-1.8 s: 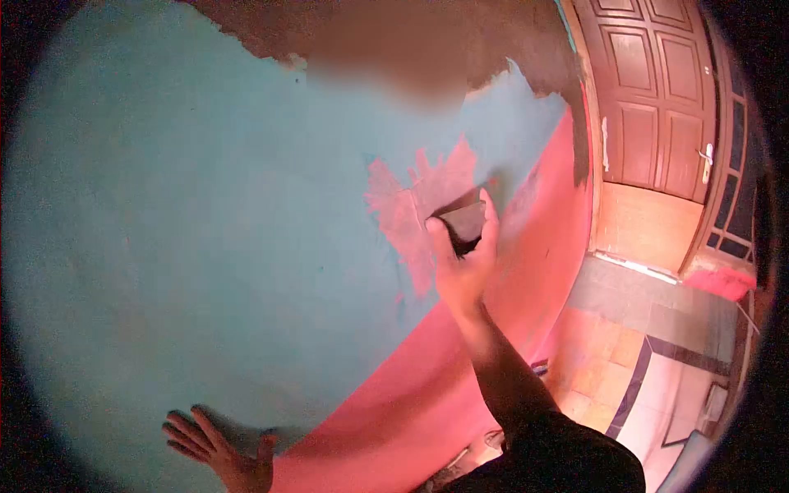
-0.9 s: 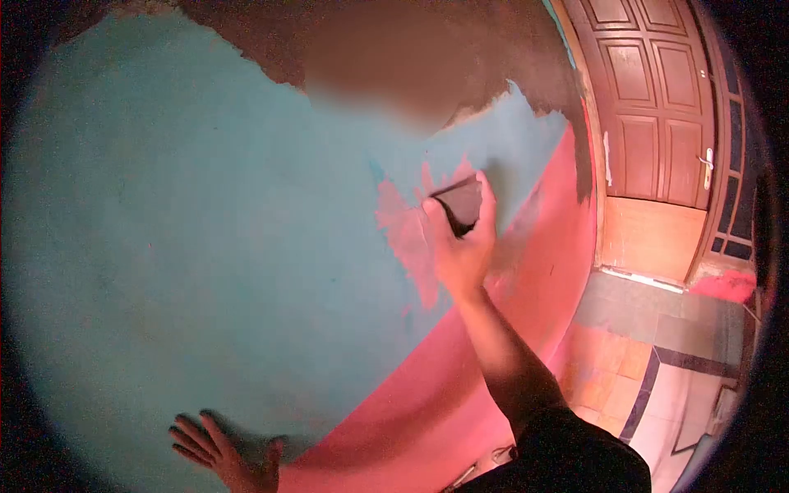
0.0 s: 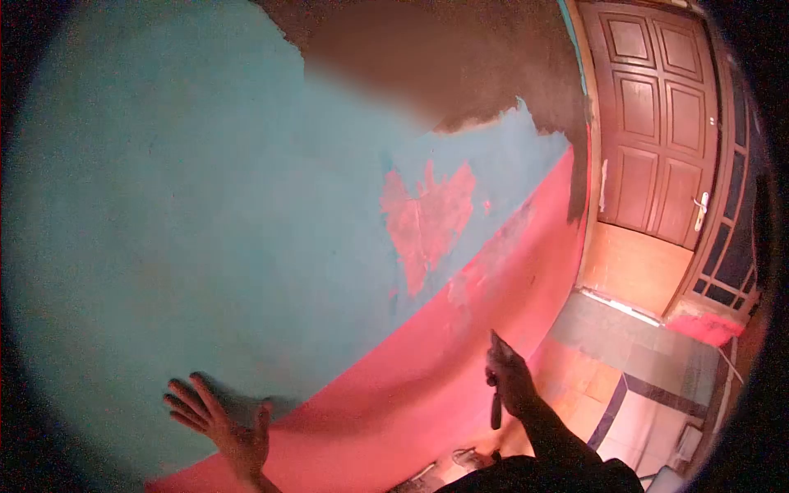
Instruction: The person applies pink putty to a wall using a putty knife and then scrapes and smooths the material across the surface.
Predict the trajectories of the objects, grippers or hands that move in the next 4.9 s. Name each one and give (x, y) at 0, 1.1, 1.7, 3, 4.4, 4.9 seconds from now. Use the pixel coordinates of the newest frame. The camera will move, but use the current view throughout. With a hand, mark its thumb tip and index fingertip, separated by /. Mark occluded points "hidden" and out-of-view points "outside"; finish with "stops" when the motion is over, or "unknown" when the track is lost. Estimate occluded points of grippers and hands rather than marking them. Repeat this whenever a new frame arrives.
metal putty knife with pale handle: (498, 367) (605, 326) (612, 315) (450, 223) (407, 227) (430, 222)
left hand: (264, 401)/(189, 376) (483, 211)/(470, 160) (443, 226)/(405, 186) (471, 267)/(469, 250) (384, 333)/(353, 329) (387, 341)/(311, 335)
right hand: (484, 359)/(491, 334) (604, 314)/(600, 313) (604, 293)/(605, 279) (444, 233)/(444, 169) (422, 252)/(390, 234) (435, 254)/(407, 229)

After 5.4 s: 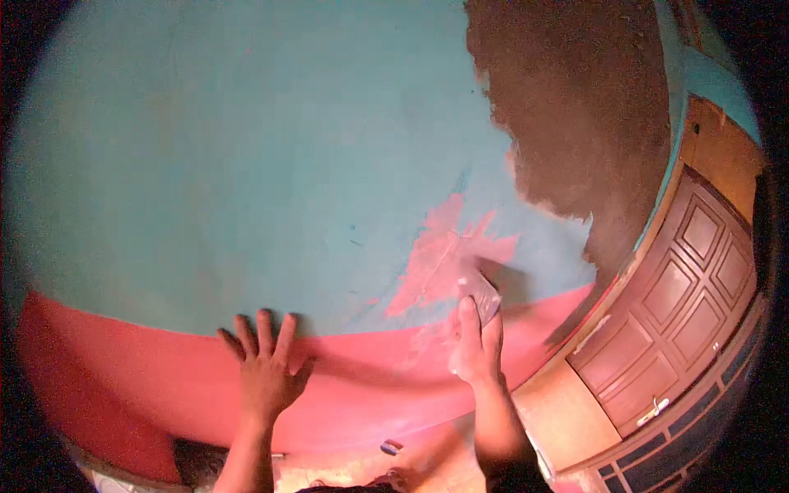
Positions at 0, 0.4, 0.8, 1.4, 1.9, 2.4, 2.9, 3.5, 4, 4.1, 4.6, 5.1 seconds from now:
metal putty knife with pale handle: (478, 299) (451, 277) (450, 273) (443, 277) (436, 291) (433, 294) (427, 297) (430, 301) (432, 296) (435, 293) (435, 301) (426, 292)
left hand: (310, 361)/(281, 316) (277, 372)/(244, 339) (279, 372)/(245, 340) (277, 380)/(244, 341) (321, 377)/(277, 338) (417, 307)/(427, 329) (412, 307)/(428, 333) (416, 306)/(429, 333) (418, 300)/(431, 329) (418, 299)/(430, 326) (414, 298)/(435, 295) (413, 297)/(438, 314)
right hand: (452, 304)/(463, 277) (429, 263)/(477, 251) (424, 257)/(458, 258) (412, 261)/(441, 261) (420, 274)/(461, 263) (425, 272)/(434, 265) (418, 277)/(423, 277) (421, 278)/(424, 279) (418, 272)/(427, 268) (424, 279)/(435, 263) (444, 303)/(447, 259) (429, 292)/(446, 292)

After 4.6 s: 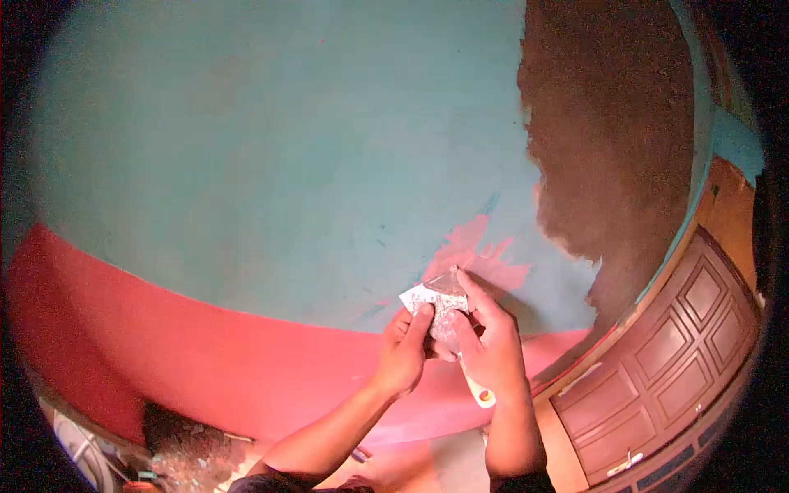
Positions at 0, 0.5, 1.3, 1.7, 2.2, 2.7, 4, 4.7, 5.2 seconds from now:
metal putty knife with pale handle: (444, 313) (436, 303) (439, 299) (435, 302) (435, 308) (426, 294) (419, 296) (426, 327) (449, 302)
left hand: (425, 306)/(445, 307) (423, 306)/(444, 327) (423, 304)/(446, 325) (420, 309)/(442, 324) (417, 310)/(439, 328) (411, 294)/(429, 320) (406, 295)/(397, 313) (423, 339)/(402, 347) (288, 278)/(290, 275)
right hand: (453, 316)/(463, 274) (440, 303)/(456, 307) (437, 296)/(457, 304) (432, 302)/(449, 308) (431, 302)/(444, 312) (428, 292)/(437, 298) (421, 300)/(425, 276) (400, 353)/(439, 300) (441, 303)/(488, 278)

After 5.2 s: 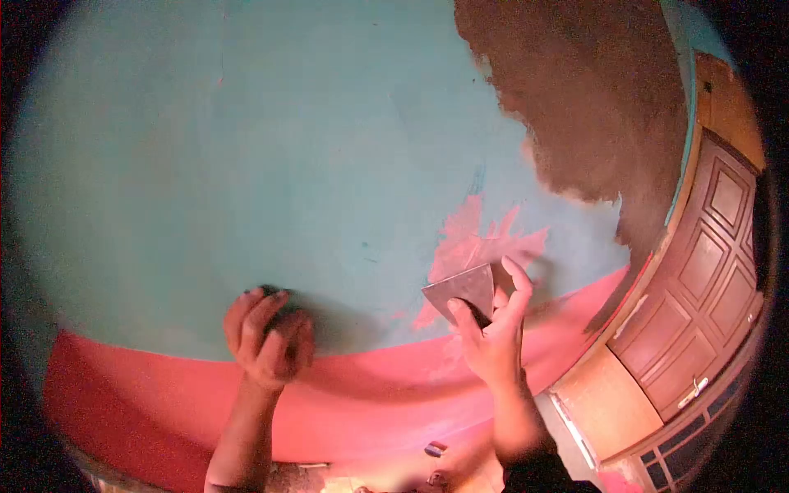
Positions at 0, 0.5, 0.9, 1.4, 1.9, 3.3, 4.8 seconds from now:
metal putty knife with pale handle: (466, 297) (475, 286) (470, 282) (453, 269) (480, 271) (448, 332) (466, 421)
left hand: (291, 320)/(291, 318) (286, 329)/(281, 325) (280, 328)/(274, 326) (234, 328)/(227, 316) (212, 332)/(209, 323) (253, 354)/(216, 321) (216, 331)/(168, 283)
right hand: (458, 300)/(502, 259) (453, 310)/(458, 268) (446, 308)/(454, 262) (434, 300)/(442, 250) (452, 298)/(468, 249) (413, 348)/(458, 293) (463, 418)/(495, 411)

